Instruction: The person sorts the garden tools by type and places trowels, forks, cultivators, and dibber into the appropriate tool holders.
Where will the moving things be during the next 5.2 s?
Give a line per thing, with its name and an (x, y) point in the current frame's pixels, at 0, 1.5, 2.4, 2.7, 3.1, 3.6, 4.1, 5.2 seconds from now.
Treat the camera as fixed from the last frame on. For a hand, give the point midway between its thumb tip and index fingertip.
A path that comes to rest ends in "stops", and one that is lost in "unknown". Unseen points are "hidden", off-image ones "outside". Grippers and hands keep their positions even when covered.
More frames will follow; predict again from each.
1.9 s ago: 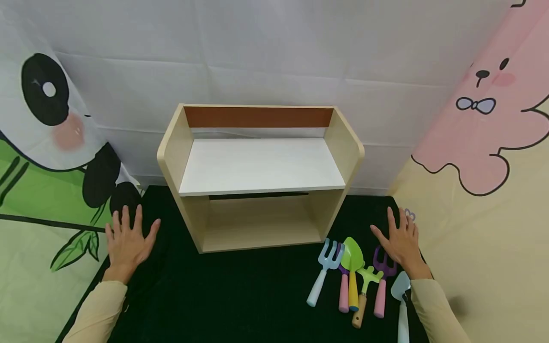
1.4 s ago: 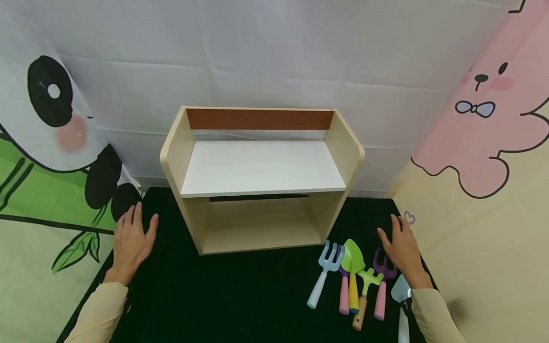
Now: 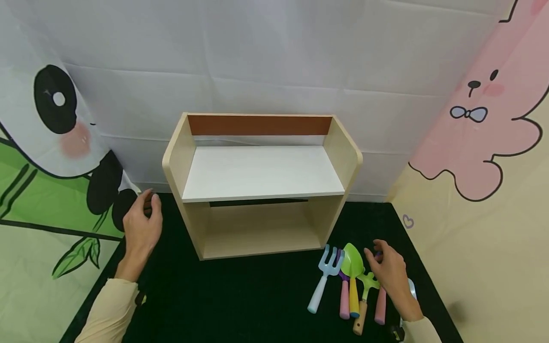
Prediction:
light blue garden fork: (324, 276) (324, 276) (324, 276) (324, 276) (326, 276) (329, 275) (336, 273) (336, 266)
left hand: (149, 192) (154, 158) (159, 151) stops
right hand: (360, 246) (323, 274) (314, 282) (312, 283) (315, 282) (320, 279) (327, 279) (327, 273)

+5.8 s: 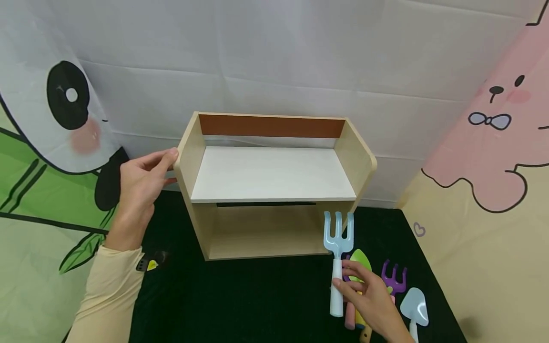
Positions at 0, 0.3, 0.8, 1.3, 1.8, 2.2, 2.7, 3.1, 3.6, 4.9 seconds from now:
light blue garden fork: (337, 261) (332, 251) (322, 235) (313, 215) (304, 201) (294, 191) (279, 181) (269, 177) (254, 174) (234, 169)
right hand: (328, 270) (323, 262) (314, 244) (307, 225) (297, 209) (288, 198) (273, 187) (261, 184) (246, 180) (224, 175)

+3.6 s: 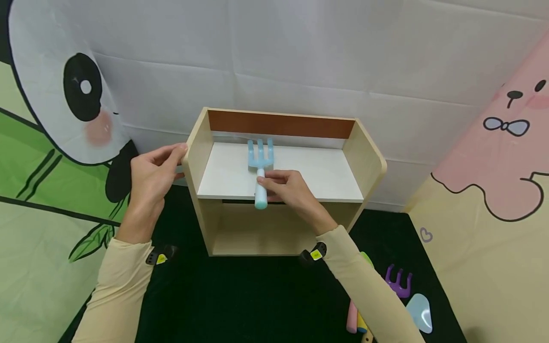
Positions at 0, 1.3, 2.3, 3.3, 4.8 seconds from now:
light blue garden fork: (261, 172) (241, 166) stops
right hand: (253, 178) (231, 172) (239, 169) (264, 181) (299, 209)

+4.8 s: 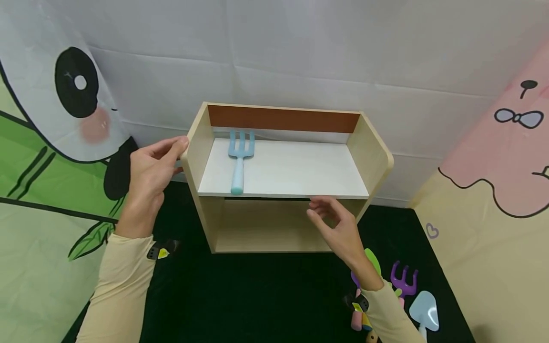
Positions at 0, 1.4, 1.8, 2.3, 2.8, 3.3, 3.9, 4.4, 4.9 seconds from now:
green trowel with yellow handle: (372, 273) (372, 273) (372, 273) (372, 273) (372, 273) (372, 273) (362, 281) stops
right hand: (302, 207) (326, 241) (333, 249) (342, 260) (350, 274) (356, 288) (355, 297) stops

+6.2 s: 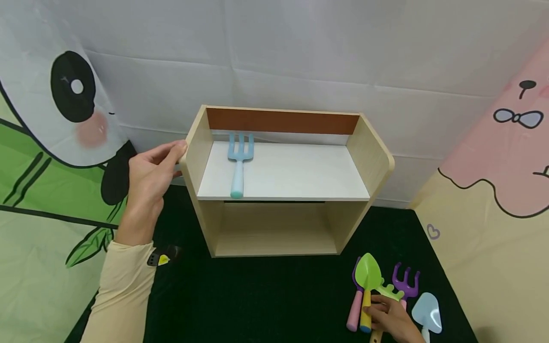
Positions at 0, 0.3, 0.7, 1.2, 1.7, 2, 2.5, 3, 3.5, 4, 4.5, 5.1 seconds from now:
green trowel with yellow handle: (367, 291) (365, 291) (358, 290) (346, 285) (336, 275) (329, 268) (319, 256) (310, 247) (298, 238) (285, 232) (276, 232) (263, 231)
right hand: (359, 303) (358, 303) (350, 302) (340, 296) (329, 286) (322, 279) (311, 266) (302, 256) (290, 246) (278, 240) (269, 238) (256, 237)

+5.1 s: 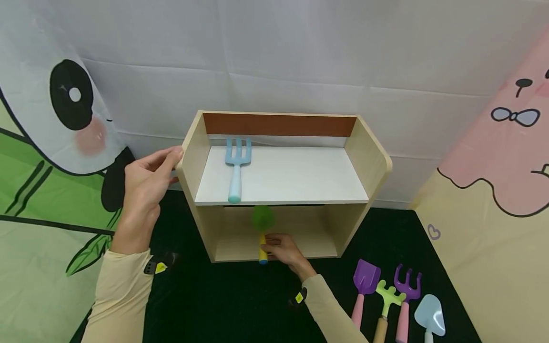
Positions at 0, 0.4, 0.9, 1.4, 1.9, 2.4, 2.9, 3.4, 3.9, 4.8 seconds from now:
green trowel with yellow handle: (262, 234) (256, 233) (251, 234) (244, 235) stops
right hand: (256, 241) (250, 242) (244, 241) (236, 241) (234, 241) (233, 240) (236, 239) (243, 239) (250, 240) (268, 245)

